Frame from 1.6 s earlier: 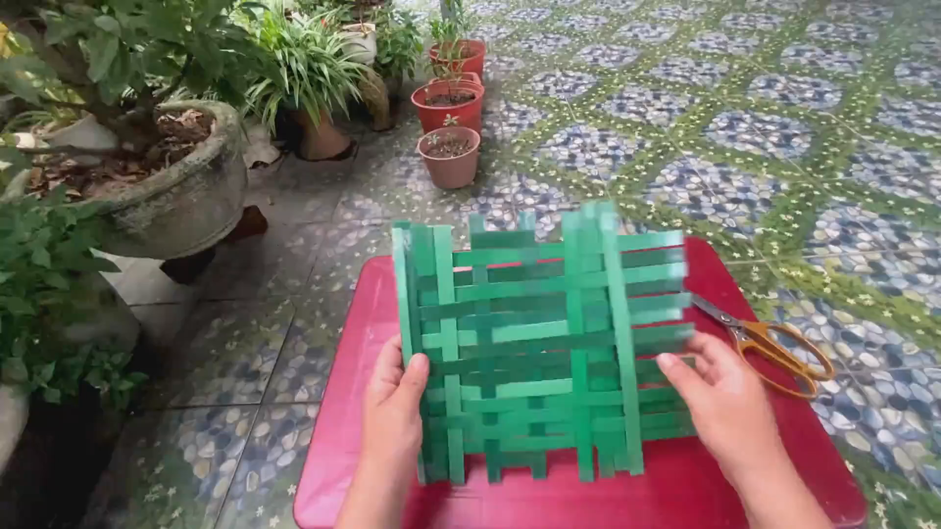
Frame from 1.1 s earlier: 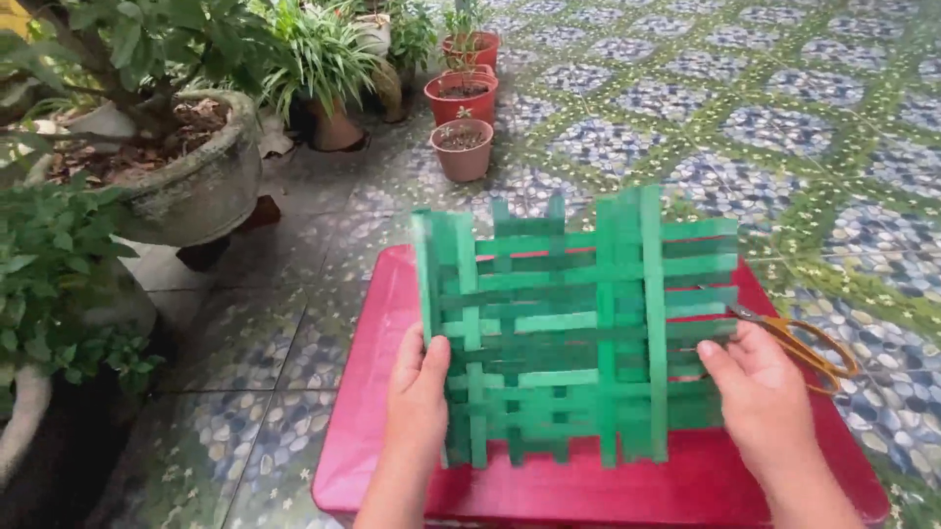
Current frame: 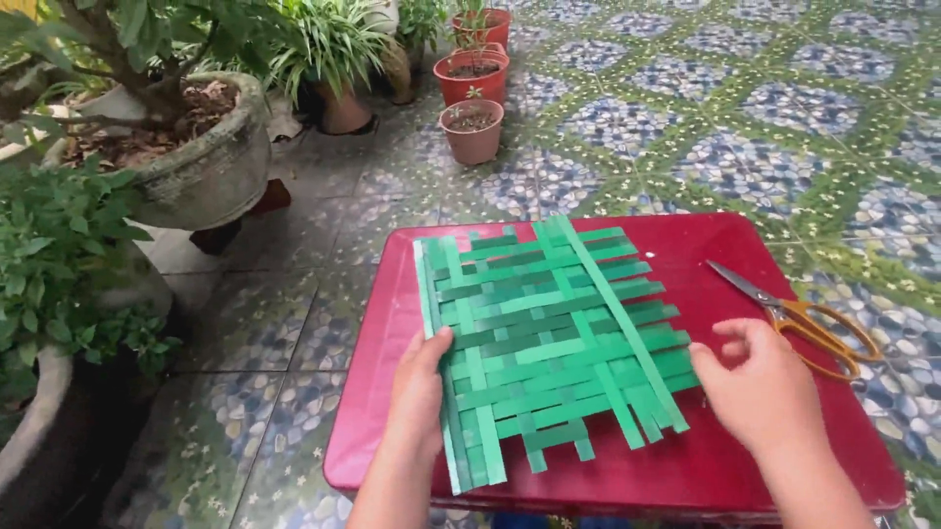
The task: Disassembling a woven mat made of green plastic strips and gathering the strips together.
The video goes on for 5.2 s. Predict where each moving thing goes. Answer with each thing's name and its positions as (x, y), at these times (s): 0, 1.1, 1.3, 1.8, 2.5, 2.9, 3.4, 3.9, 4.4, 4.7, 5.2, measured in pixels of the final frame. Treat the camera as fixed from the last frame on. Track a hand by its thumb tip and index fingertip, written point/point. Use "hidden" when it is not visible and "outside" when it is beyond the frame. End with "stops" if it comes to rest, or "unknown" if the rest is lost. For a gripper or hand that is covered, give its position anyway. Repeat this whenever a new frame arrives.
green woven strip mat: (537, 350) (526, 334) (525, 338) (526, 338) (549, 292) (552, 289) (545, 307) (497, 349) (512, 366) stops
green plastic strip: (620, 320) (652, 267) (661, 270) (687, 268) (674, 321) hidden hidden hidden (678, 310) stops
green plastic strip: hidden hidden hidden hidden hidden hidden (669, 346) (655, 294) (645, 313) stops
green plastic strip: hidden hidden hidden hidden hidden hidden hidden (555, 351) (570, 361) (570, 364) (621, 336)
green plastic strip: hidden hidden hidden hidden hidden hidden hidden (539, 340) (549, 353) stops
left hand: (448, 331)/(440, 324) (422, 328)/(427, 311) (421, 329)/(406, 323) (419, 331)/(393, 327) (438, 327)/(471, 326) (434, 327)/(456, 308) (435, 327)/(445, 309) (412, 337)/(413, 333) (428, 340)/(404, 335) stops
right hand: (697, 346)/(714, 337) (729, 329)/(712, 353) (743, 327)/(723, 350) (767, 325)/(742, 344) (708, 346)/(701, 352) (702, 387)/(668, 358) (700, 357)/(703, 399) (722, 353)/(703, 384) (594, 430)/(625, 448) (602, 433)/(631, 458) (652, 416)/(675, 434)

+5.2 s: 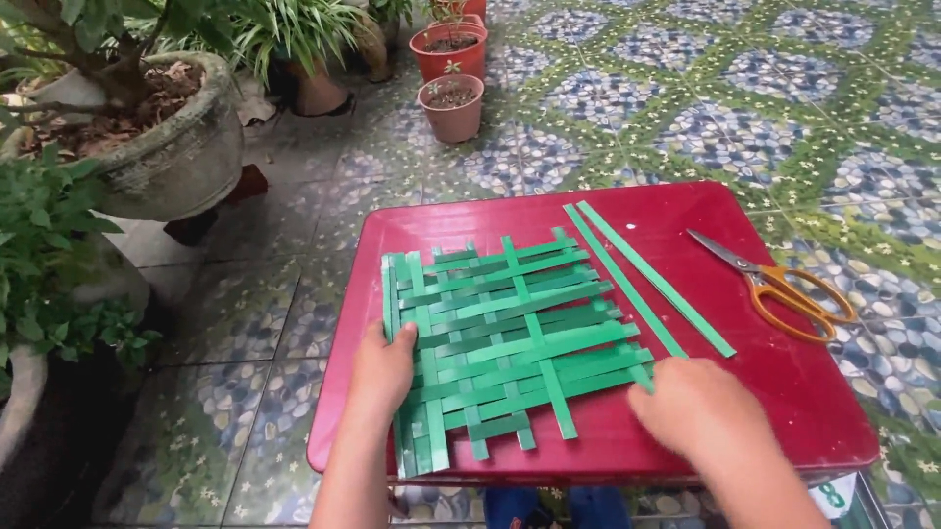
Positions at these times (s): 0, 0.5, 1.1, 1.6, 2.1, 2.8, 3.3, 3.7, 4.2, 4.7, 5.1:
green plastic strip: (603, 309) (646, 293) stops
green plastic strip: (535, 334) (537, 334) (590, 314) (632, 300) stops
green strip frame: hidden hidden (482, 348) (479, 349) (492, 346) (496, 345) (500, 343) (514, 337) (522, 331) (555, 321) (570, 317)
left hand: (406, 323)/(385, 318) (403, 324)/(376, 318) (402, 326)/(373, 321) (399, 326)/(380, 319) (416, 325)/(391, 321) (420, 327)/(388, 322) (411, 328)/(403, 327) (403, 327)/(406, 330) (430, 324)/(415, 326) (411, 329)/(401, 331) (404, 328)/(395, 333)
right hand: (635, 386)/(659, 404) (647, 365)/(692, 398) (627, 391)/(652, 402) (669, 377)/(703, 394) (519, 450)/(557, 455) (541, 428)/(577, 468) (558, 419)/(597, 455) (562, 415)/(599, 428) (532, 405)/(604, 409) (570, 387)/(633, 406) (588, 383)/(651, 404)

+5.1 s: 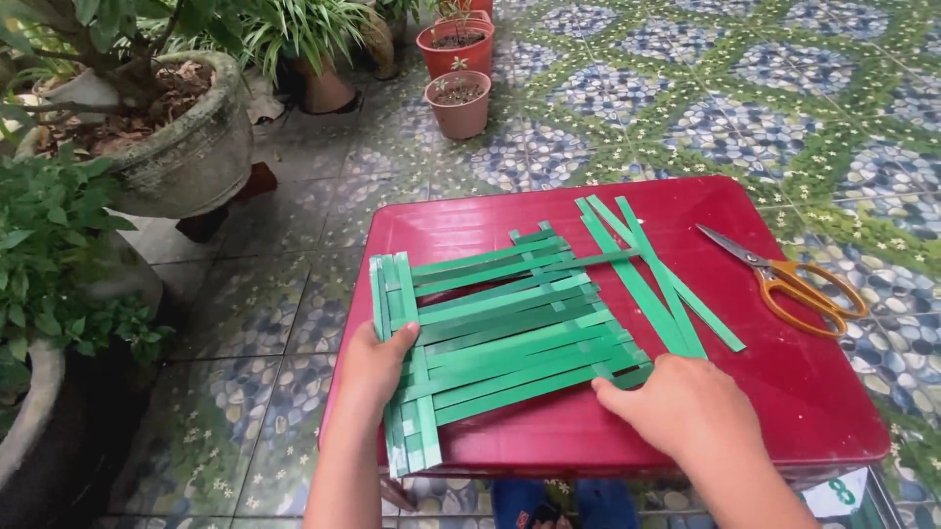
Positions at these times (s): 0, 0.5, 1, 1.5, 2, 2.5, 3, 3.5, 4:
green woven strip mat: (485, 341) (453, 346) (458, 345) (460, 344) (461, 349) (457, 344) (455, 346) (472, 346) (480, 339)
green strip frame: (578, 312) (612, 305) (662, 281) (683, 284) (670, 300) stops
dark green plastic strip: hidden hidden (526, 267) (526, 267) (526, 267) (491, 280) (541, 249) (642, 284) (633, 274)
left hand: (412, 322)/(403, 327) (379, 327)/(378, 331) (389, 325)/(349, 325) (390, 325)/(371, 323) (389, 331)/(378, 327) (397, 327)/(373, 330) (382, 329)/(384, 321) (404, 322)/(404, 321) (417, 316)/(405, 312)
right hand: (596, 377)/(659, 398) (626, 363)/(700, 417) (672, 335)/(734, 387) (681, 331)/(749, 367) (684, 330)/(699, 308) (585, 268)/(566, 251) (626, 232)/(631, 238) (671, 298)/(685, 286) (596, 367)/(586, 357)

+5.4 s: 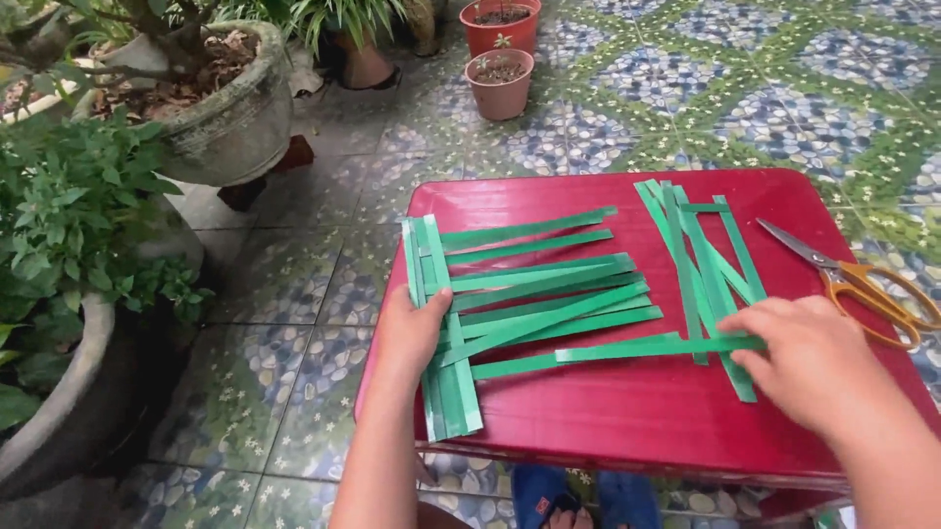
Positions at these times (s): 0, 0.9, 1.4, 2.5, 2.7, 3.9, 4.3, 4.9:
green plastic strip: (669, 348) (702, 347) (702, 347) (695, 360) (677, 386) hidden hidden hidden
green plastic strip: (453, 323) (466, 326) (534, 308) (674, 260) stops
green plastic strip: hidden hidden hidden (572, 354) (573, 354) (558, 346) (573, 346) (721, 256)
right hand: (738, 352)/(724, 330) (488, 416)/(504, 436) (571, 393)/(577, 419) (760, 365)/(755, 363) (754, 383)/(753, 382) (619, 347)/(615, 330) (648, 335)/(644, 330) (708, 298)/(715, 282)

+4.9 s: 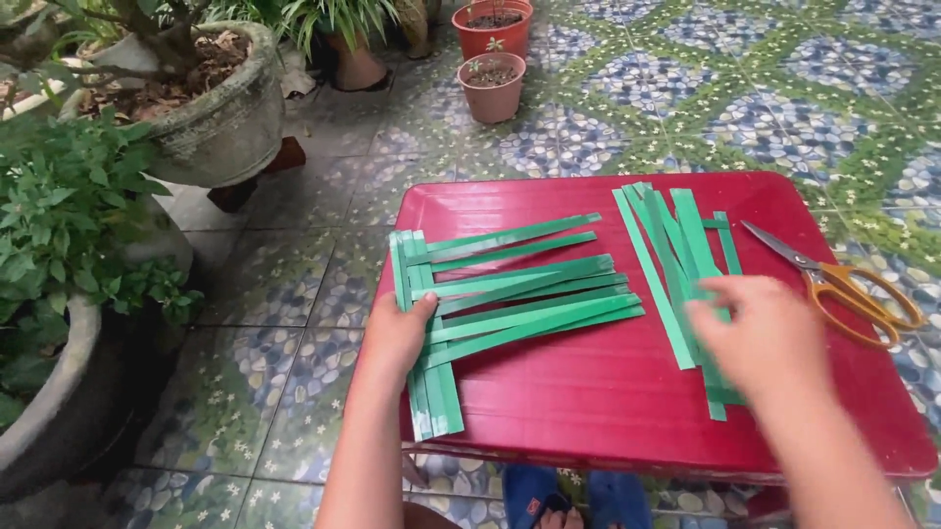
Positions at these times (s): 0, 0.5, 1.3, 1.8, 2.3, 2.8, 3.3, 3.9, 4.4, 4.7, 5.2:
green woven strip mat: (488, 304) (485, 306) (484, 303) (481, 302) (480, 301) (477, 299) (474, 294) (477, 294) (473, 292) (473, 290) (486, 299)
green plastic strip: hidden (513, 329) (528, 324) (640, 292) (675, 252) (675, 252) hidden hidden hidden hidden hidden
green plastic strip: hidden hidden hidden (545, 329) (546, 328) (543, 342) (713, 275) hidden hidden hidden hidden
green plastic strip: hidden hidden hidden (538, 309) (538, 309) (539, 310) (540, 310) (540, 313) (751, 253) (708, 266) hidden
green plastic strip: hidden hidden hidden hidden hidden hidden hidden hidden (532, 294) (535, 296) (545, 314)
left hand: (429, 293)/(425, 296) (446, 298)/(422, 299) (443, 297)/(423, 298) (430, 295)/(426, 296) (425, 293)/(426, 293) (425, 294)/(425, 295) (428, 294)/(425, 294) (444, 294)/(426, 296) (435, 294)/(419, 295) (435, 297)/(420, 294) (446, 300)/(444, 298)
right hand: (692, 302)/(700, 287) (601, 328)/(593, 324) (624, 327)/(617, 302) (694, 296)/(671, 289) (682, 314)/(699, 291) (648, 330)/(620, 317) (743, 323)/(736, 287) (622, 318)/(621, 295) (777, 279)/(776, 257) (686, 328)/(717, 326) (661, 310)/(629, 295)

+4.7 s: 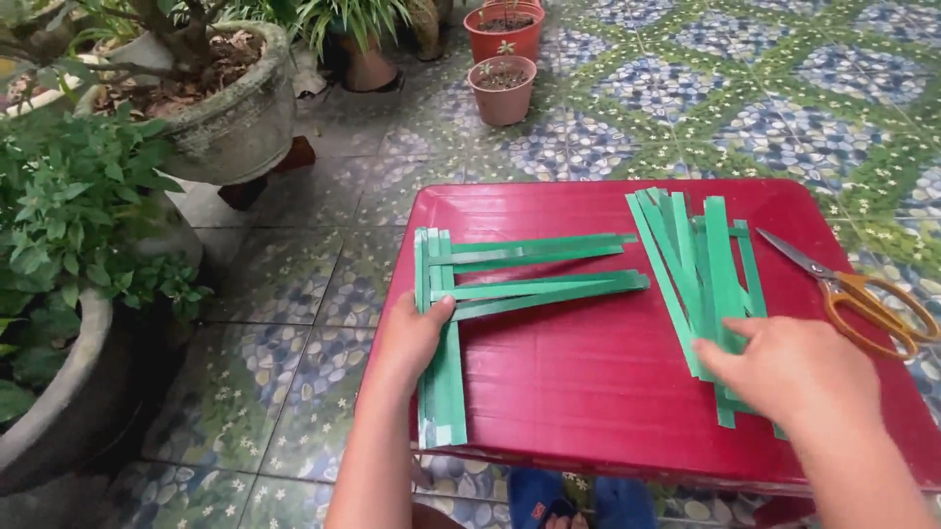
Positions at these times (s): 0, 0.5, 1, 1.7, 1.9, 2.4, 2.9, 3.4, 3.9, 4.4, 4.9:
green woven strip mat: (485, 291) (498, 299) (485, 292) (484, 291) (484, 291) (481, 292) (482, 293) (470, 291) (467, 288) (442, 283) (424, 278)
green plastic strip: (547, 298) (556, 316) (709, 279) hidden hidden hidden hidden hidden hidden hidden hidden
green plastic strip: hidden (546, 302) (551, 286) (554, 284) (566, 278) (577, 282) (682, 290) (674, 281) (669, 301) stops
dark green plastic strip: hidden hidden hidden hidden hidden hidden (573, 304) (566, 291) (570, 285) (771, 325) (709, 276)
left hand: (448, 296)/(431, 293) (458, 299)/(456, 298) (441, 294)/(445, 291) (448, 290)/(447, 287) (452, 291)/(450, 286) (456, 291)/(454, 283) (456, 297)/(465, 279) (442, 292)/(454, 286) (448, 290)/(447, 284) (422, 286)/(427, 291) (407, 279)/(416, 279)
right hand: (698, 333)/(729, 332) (673, 315)/(641, 299) (713, 329)/(725, 314) (630, 323)/(634, 317) (622, 324)/(631, 303) (630, 303)/(640, 286) (683, 277)/(689, 283) (718, 330)/(740, 317) (624, 332)/(623, 303) (618, 335)/(613, 333) (770, 336)/(778, 326)

